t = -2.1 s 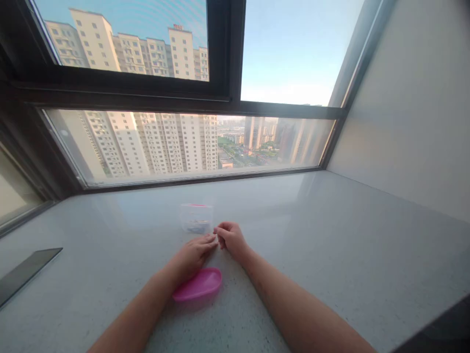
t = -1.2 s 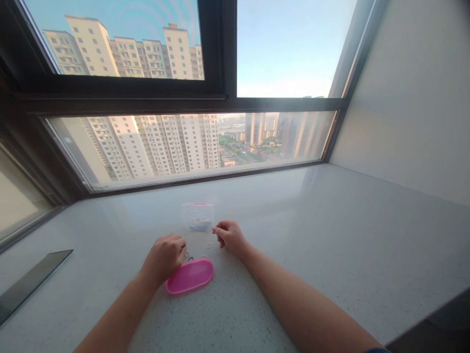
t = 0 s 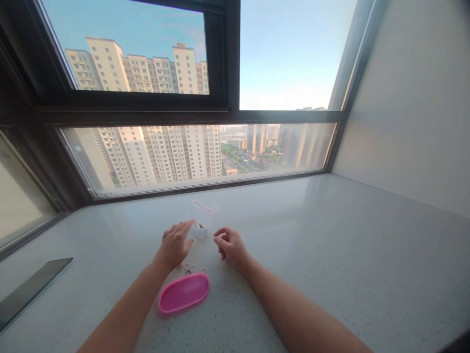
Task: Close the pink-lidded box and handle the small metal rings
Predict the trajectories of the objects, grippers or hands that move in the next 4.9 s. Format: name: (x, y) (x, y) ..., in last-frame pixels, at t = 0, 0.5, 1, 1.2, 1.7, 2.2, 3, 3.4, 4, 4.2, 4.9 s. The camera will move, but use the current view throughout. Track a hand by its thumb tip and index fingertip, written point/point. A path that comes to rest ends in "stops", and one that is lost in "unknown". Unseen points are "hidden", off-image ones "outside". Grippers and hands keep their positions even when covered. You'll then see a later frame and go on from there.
clear plastic box: (199, 227) (201, 230) (220, 240) (221, 245) (221, 244) (223, 251) (225, 254) (216, 252) stops
pink oval lid tray: (184, 293) (184, 293) (184, 293) (184, 293) (182, 293) (220, 238) (221, 245) (214, 239) stops
left hand: (191, 239)/(196, 221) (202, 233)/(205, 233) (230, 252)/(237, 246) (210, 246)/(213, 237) (179, 308)/(186, 279) (222, 245)/(220, 229) (221, 250)/(225, 235) (199, 232)/(204, 224) (194, 265)/(198, 267) (192, 267)/(194, 271) (193, 270)/(194, 273)
right hand: (215, 239)/(215, 238) (216, 239)/(217, 234) (228, 228)/(223, 225) (227, 232)/(223, 229) (227, 232)/(223, 230) (235, 223)/(227, 218) (226, 236)/(220, 227) (223, 231)/(220, 224) (203, 280)/(202, 275) (210, 276)/(211, 278) (205, 277)/(203, 277)

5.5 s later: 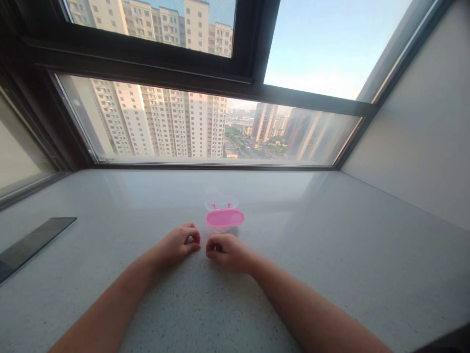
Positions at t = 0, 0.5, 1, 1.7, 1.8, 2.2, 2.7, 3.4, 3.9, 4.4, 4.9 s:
left hand: (199, 246)/(198, 247) (194, 225)/(192, 230) (188, 221)/(188, 218) (192, 223)/(191, 217) (192, 223)/(191, 219) (194, 224)/(193, 226) (193, 225)/(193, 225) (196, 229)/(195, 231) (197, 229)/(197, 232) stops
right hand: (211, 255)/(209, 256) (210, 255)/(207, 256) (205, 258)/(202, 257) (203, 256)/(206, 259) (203, 255)/(206, 259) (208, 246)/(207, 246) (207, 248)/(209, 250) (210, 245)/(211, 246) (211, 246)/(212, 246) (210, 244)/(213, 244) (212, 240)/(213, 241)

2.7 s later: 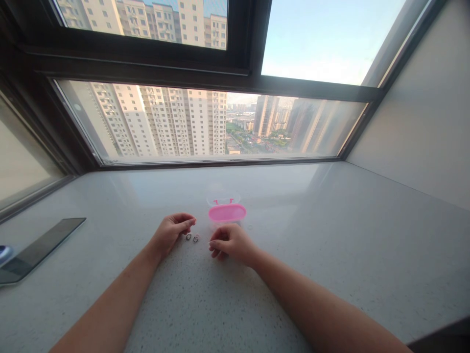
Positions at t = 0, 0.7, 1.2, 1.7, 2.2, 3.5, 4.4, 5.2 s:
left hand: (196, 221)/(196, 221) (199, 225)/(198, 227) (200, 225)/(200, 228) (201, 227)/(201, 229) (201, 226)/(201, 230) (203, 226)/(204, 230) (208, 231)/(208, 236) (207, 231)/(207, 235)
right hand: (210, 243)/(212, 245) (213, 240)/(214, 241) (214, 241)/(215, 241) (213, 239)/(216, 239) stops

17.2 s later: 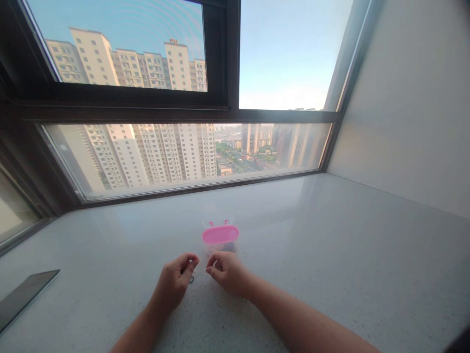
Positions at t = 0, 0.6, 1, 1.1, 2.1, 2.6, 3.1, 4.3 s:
right hand: (208, 272)/(208, 271) (209, 271)/(209, 271) (209, 272)/(209, 271) (209, 272)/(209, 271) (210, 270)/(209, 270) (212, 265)/(211, 267) stops

